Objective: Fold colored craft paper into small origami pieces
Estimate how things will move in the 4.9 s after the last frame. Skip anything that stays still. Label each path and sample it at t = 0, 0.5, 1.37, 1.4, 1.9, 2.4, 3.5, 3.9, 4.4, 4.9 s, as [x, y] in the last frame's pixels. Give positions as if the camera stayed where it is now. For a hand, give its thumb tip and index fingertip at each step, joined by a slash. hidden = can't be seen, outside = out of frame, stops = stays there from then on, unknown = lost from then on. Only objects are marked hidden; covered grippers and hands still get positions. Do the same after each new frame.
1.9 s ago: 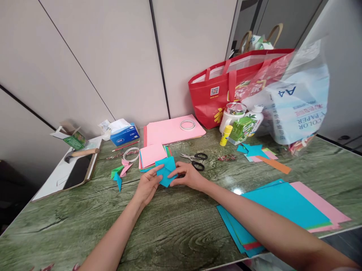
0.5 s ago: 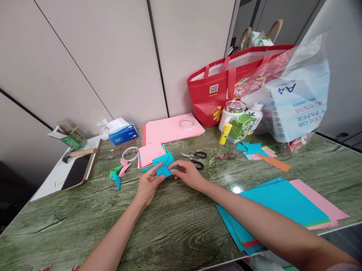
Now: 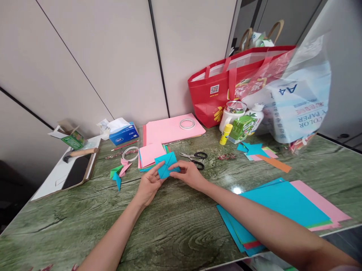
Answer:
blue folded origami paper: [167, 165] [166, 164] [166, 165] [166, 165] [166, 165] [164, 166] [162, 166] [163, 165] [167, 172] [168, 176]
left hand: [166, 179]/[164, 161] [166, 177]/[163, 162] [166, 178]/[162, 162] [166, 177]/[162, 162] [168, 178]/[164, 164] [166, 177]/[161, 162] [164, 176]/[157, 160] [164, 175]/[158, 160] [164, 173]/[159, 159] [162, 172]/[159, 169]

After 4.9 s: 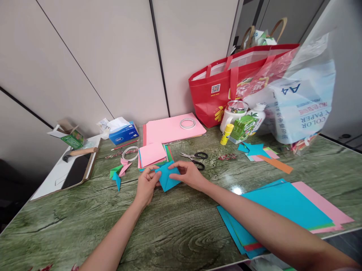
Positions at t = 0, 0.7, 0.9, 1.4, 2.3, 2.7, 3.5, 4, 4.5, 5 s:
blue folded origami paper: [168, 176] [170, 178] [170, 177] [170, 181] [174, 190] [165, 175] [165, 168] [164, 166] [166, 167] [170, 170]
left hand: [162, 173]/[160, 169] [164, 175]/[168, 170] [164, 175]/[169, 171] [164, 175]/[162, 184] [166, 178]/[165, 187] [159, 170]/[160, 176] [161, 173]/[162, 166] [164, 175]/[162, 165] [163, 174]/[162, 167] [165, 176]/[164, 171]
right hand: [171, 176]/[169, 170] [174, 178]/[167, 168] [174, 177]/[168, 167] [175, 176]/[166, 170] [173, 176]/[167, 175] [169, 180]/[167, 171] [169, 179]/[165, 177] [172, 175]/[172, 177] [170, 174]/[172, 173] [169, 179]/[167, 175]

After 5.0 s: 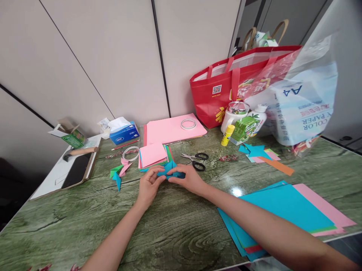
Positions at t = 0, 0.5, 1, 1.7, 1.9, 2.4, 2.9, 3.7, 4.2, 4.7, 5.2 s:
right hand: [169, 180]/[167, 176] [171, 177]/[171, 175] [171, 178]/[171, 174] [171, 176]/[170, 173] [171, 176]/[170, 173] [171, 179]/[169, 176] [170, 179]/[174, 172] [171, 177]/[177, 158] [173, 179]/[175, 160] [172, 180]/[172, 163] [173, 173]/[173, 168]

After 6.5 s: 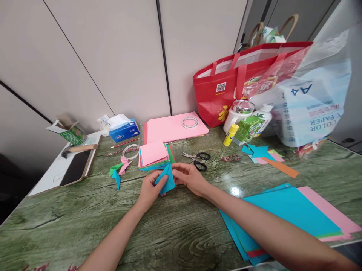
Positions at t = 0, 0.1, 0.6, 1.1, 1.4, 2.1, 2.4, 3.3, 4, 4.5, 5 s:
blue folded origami paper: [166, 178] [167, 181] [166, 173] [163, 167] [162, 166] [165, 171] stops
left hand: [169, 177]/[169, 178] [170, 178]/[170, 179] [167, 176]/[165, 176] [165, 176]/[165, 175] [165, 175]/[164, 176] [165, 175]/[164, 170] [164, 175]/[162, 168] stops

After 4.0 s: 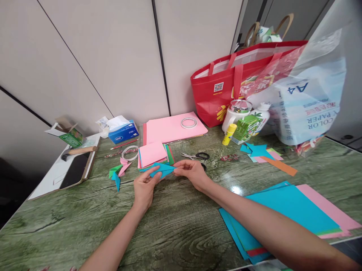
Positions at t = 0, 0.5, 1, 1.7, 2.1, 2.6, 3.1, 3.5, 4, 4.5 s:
left hand: [161, 175]/[158, 167] [162, 174]/[159, 167] [162, 174]/[160, 168] [165, 176]/[163, 171] [168, 179]/[165, 171] [169, 178]/[164, 170] [167, 178]/[163, 169] [168, 177]/[156, 161] [169, 177]/[167, 174] [166, 176]/[162, 181]
right hand: [175, 171]/[175, 167] [176, 169]/[173, 166] [175, 169]/[173, 168] [173, 175]/[171, 172] [172, 176]/[172, 172] [172, 177]/[171, 173] [176, 176]/[173, 170] [175, 175]/[174, 172] [173, 177]/[173, 173] [170, 183]/[172, 177]

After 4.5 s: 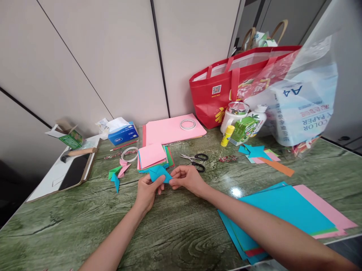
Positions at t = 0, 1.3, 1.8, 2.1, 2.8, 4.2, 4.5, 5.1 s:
blue folded origami paper: [160, 173] [169, 182] [170, 183] [169, 181] [170, 182] [171, 184] [170, 183] [171, 187]
left hand: [166, 177]/[162, 182] [171, 182]/[169, 188] [167, 179]/[167, 192] [167, 178]/[167, 178] stops
right hand: [169, 184]/[171, 178] [170, 180]/[171, 177] [170, 180]/[171, 177] [171, 179]/[174, 172] [171, 179]/[171, 174] [172, 175]/[172, 177] [171, 179]/[169, 175] [171, 179]/[171, 180]

